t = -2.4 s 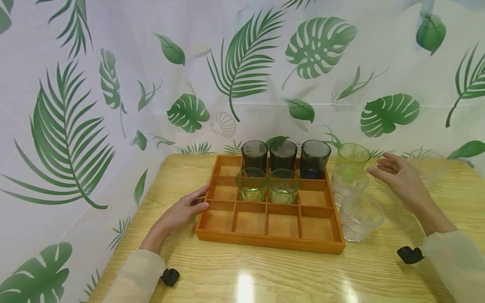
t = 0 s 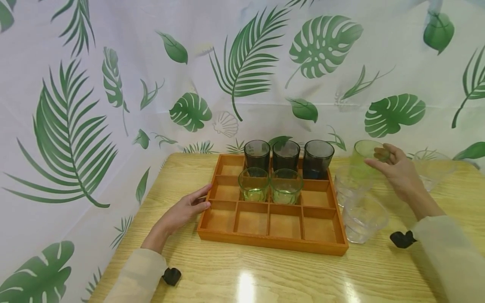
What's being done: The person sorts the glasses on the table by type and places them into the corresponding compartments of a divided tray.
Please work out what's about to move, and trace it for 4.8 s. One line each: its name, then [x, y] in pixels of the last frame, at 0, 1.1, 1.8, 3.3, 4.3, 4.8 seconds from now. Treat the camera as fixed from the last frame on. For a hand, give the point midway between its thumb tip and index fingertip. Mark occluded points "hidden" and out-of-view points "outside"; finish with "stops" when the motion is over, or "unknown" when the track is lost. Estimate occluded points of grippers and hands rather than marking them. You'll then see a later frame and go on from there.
green glass tumbler: [367, 162] [401, 165] [409, 171] [330, 171] [320, 183] [320, 186]
right hand: [372, 151] [408, 156] [415, 160] [337, 159] [325, 174] [323, 178]

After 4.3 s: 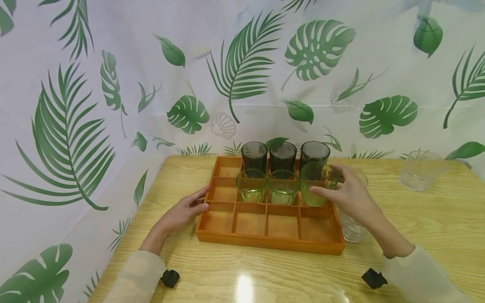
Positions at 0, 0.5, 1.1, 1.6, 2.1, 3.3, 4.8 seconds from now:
right hand: [321, 174] [319, 178] [322, 180] [345, 172] [379, 169] [439, 176] [419, 169]

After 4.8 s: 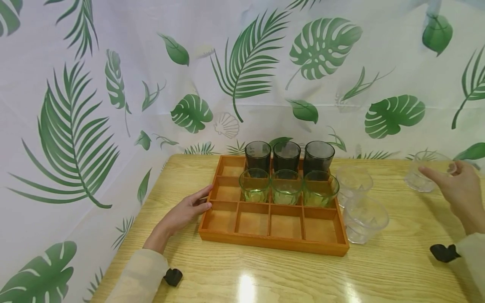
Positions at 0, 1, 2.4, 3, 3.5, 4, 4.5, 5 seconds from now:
clear faceted glass tumbler: [427, 173] [428, 172] [430, 181] [439, 187] [441, 189] [432, 189] [411, 188] [384, 189]
right hand: [426, 170] [421, 163] [431, 166] [436, 173] [436, 174] [425, 176] [406, 177] [381, 178]

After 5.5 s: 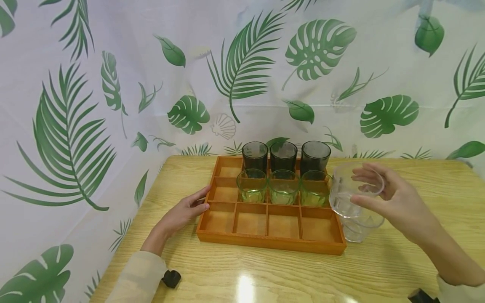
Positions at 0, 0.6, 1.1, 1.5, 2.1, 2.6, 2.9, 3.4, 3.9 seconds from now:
clear faceted glass tumbler: [353, 190] [323, 195] [299, 200] [280, 204] [256, 206] [250, 210] [250, 212] [250, 215] [250, 216]
right hand: [352, 178] [324, 184] [302, 190] [283, 193] [261, 194] [257, 199] [255, 204] [260, 206] [276, 203]

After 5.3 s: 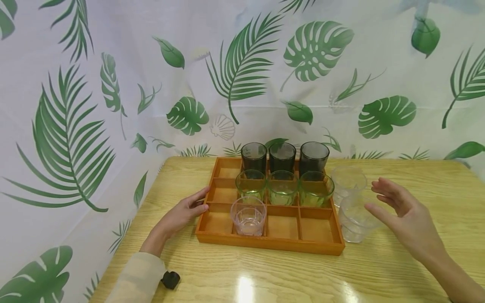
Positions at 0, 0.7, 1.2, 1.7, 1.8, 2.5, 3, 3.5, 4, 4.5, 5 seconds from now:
clear faceted glass tumbler: [359, 220] [359, 220] [359, 220] [359, 220] [359, 219] [372, 210] [382, 208] [378, 209] [361, 212] [342, 212] [323, 212]
right hand: [367, 190] [364, 199] [359, 202] [357, 204] [357, 204] [373, 194] [382, 193] [377, 195] [360, 197] [342, 198] [322, 198]

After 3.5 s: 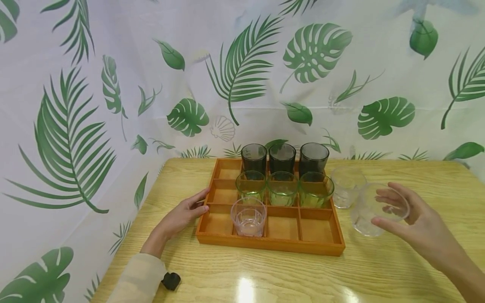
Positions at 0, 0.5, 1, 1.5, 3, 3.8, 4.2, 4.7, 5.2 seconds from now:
clear faceted glass tumbler: [377, 210] [361, 212] [342, 212] [323, 213] [285, 214] [285, 219] stops
right hand: [376, 195] [360, 197] [342, 198] [322, 198] [288, 204] [289, 209] [305, 204] [328, 203] [348, 202]

